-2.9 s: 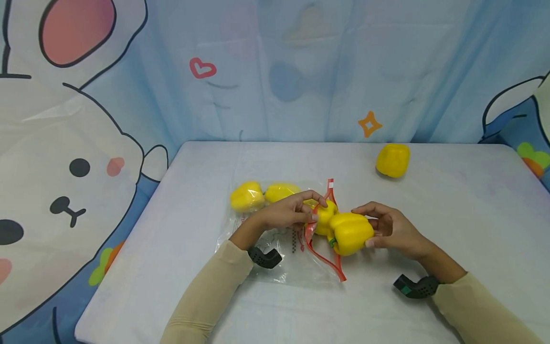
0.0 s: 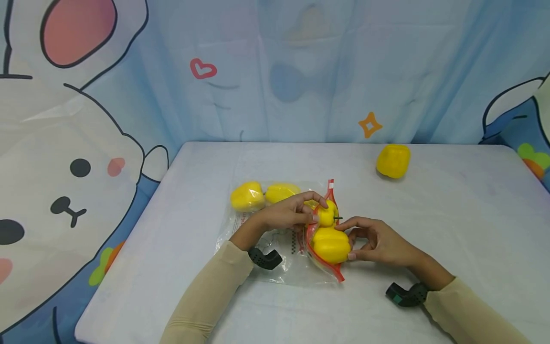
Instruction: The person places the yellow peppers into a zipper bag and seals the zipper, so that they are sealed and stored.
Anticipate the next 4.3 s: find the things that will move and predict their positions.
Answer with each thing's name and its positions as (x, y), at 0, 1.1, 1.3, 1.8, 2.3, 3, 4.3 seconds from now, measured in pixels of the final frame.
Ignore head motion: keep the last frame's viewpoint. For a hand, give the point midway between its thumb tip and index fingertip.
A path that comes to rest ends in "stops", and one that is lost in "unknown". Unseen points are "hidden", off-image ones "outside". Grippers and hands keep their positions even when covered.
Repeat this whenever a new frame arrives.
yellow bell pepper: (331, 245) (328, 244) (328, 244) (325, 244) (323, 244) (320, 245) (313, 244)
right hand: (355, 239) (356, 240) (355, 239) (353, 240) (351, 240) (347, 243) (339, 243)

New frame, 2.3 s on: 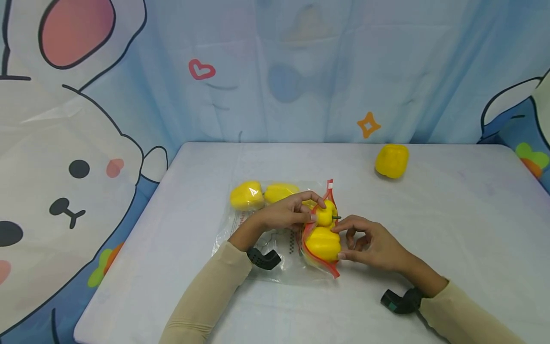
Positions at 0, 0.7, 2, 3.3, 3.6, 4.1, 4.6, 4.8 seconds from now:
yellow bell pepper: (322, 244) (319, 245) (312, 244) stops
right hand: (350, 240) (346, 242) (338, 242) stops

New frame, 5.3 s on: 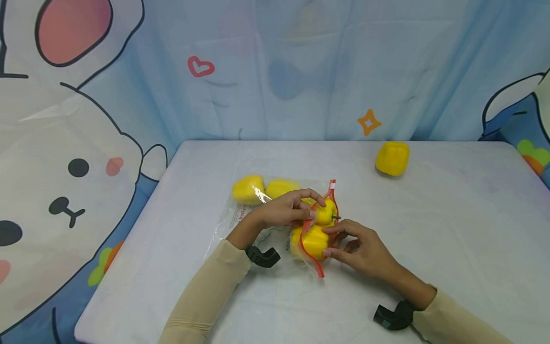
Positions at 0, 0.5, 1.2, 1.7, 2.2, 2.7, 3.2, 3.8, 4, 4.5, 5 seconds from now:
yellow bell pepper: (393, 159) (393, 159) (393, 159) (393, 159) (393, 159) (391, 160) (390, 160) (394, 166) (394, 167) (394, 170) (388, 173)
right hand: (339, 240) (339, 240) (337, 240) (339, 239) (360, 208) (398, 147) (395, 151) (403, 160) (404, 161) (403, 160) (403, 164)

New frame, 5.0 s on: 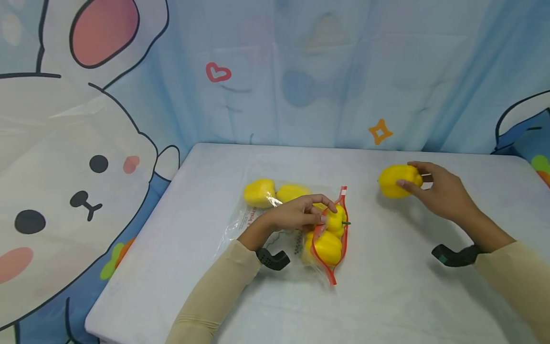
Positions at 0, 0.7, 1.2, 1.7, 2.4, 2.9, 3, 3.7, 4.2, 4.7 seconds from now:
yellow bell pepper: (400, 182) (382, 224) (362, 247) (357, 247) (348, 247) (339, 246) (338, 246) (326, 246) (324, 249) (321, 249)
right hand: (414, 173) (402, 218) (385, 242) (380, 243) (370, 242) (361, 241) (360, 241) (348, 242) (346, 245) (345, 248)

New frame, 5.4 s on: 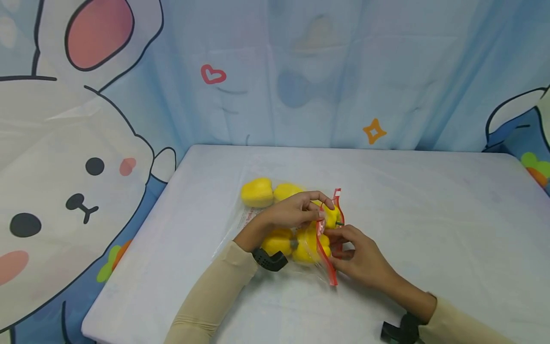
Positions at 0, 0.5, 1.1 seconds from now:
left hand: (342, 211) (336, 201) (343, 178)
right hand: (338, 244) (353, 227) (357, 186)

